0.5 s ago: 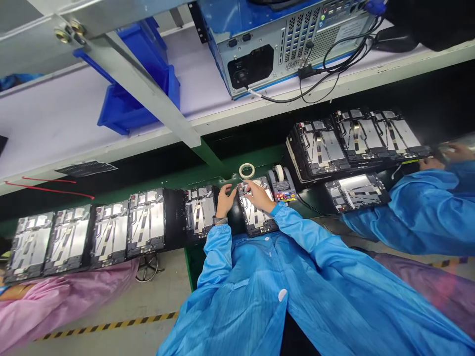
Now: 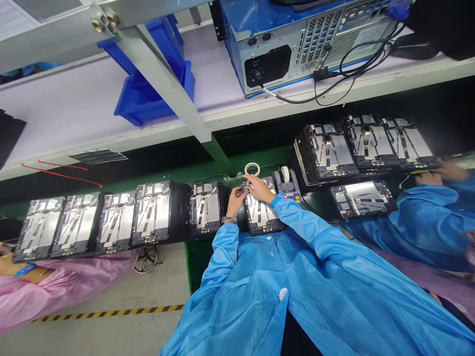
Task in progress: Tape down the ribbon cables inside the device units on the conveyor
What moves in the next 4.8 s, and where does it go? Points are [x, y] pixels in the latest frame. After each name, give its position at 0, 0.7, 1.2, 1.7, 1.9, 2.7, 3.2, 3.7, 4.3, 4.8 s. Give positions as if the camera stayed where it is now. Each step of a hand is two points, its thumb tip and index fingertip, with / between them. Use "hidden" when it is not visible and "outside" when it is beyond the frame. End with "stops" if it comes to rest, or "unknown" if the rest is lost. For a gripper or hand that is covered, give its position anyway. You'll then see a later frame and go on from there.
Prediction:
right hand: [250, 187]/[241, 177] [251, 188]/[245, 179] [251, 196]/[249, 192] [249, 196]/[248, 191] [250, 194]/[248, 191] [250, 191]/[249, 191] [255, 192]/[254, 189] [256, 193]/[248, 190] [254, 188]/[252, 189] [252, 187]/[251, 188]

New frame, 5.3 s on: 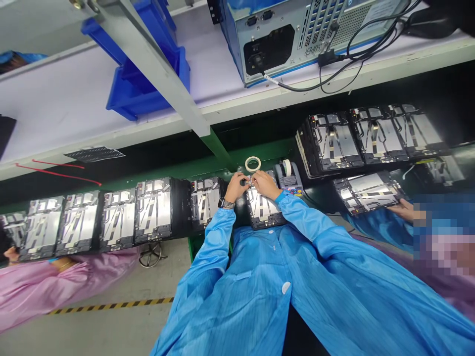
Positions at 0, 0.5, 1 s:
left hand: [249, 185]/[249, 181] [249, 185]/[246, 178] [259, 207]/[248, 195]
right hand: [255, 180]/[253, 181] [274, 178]/[272, 175] [279, 206]/[278, 199]

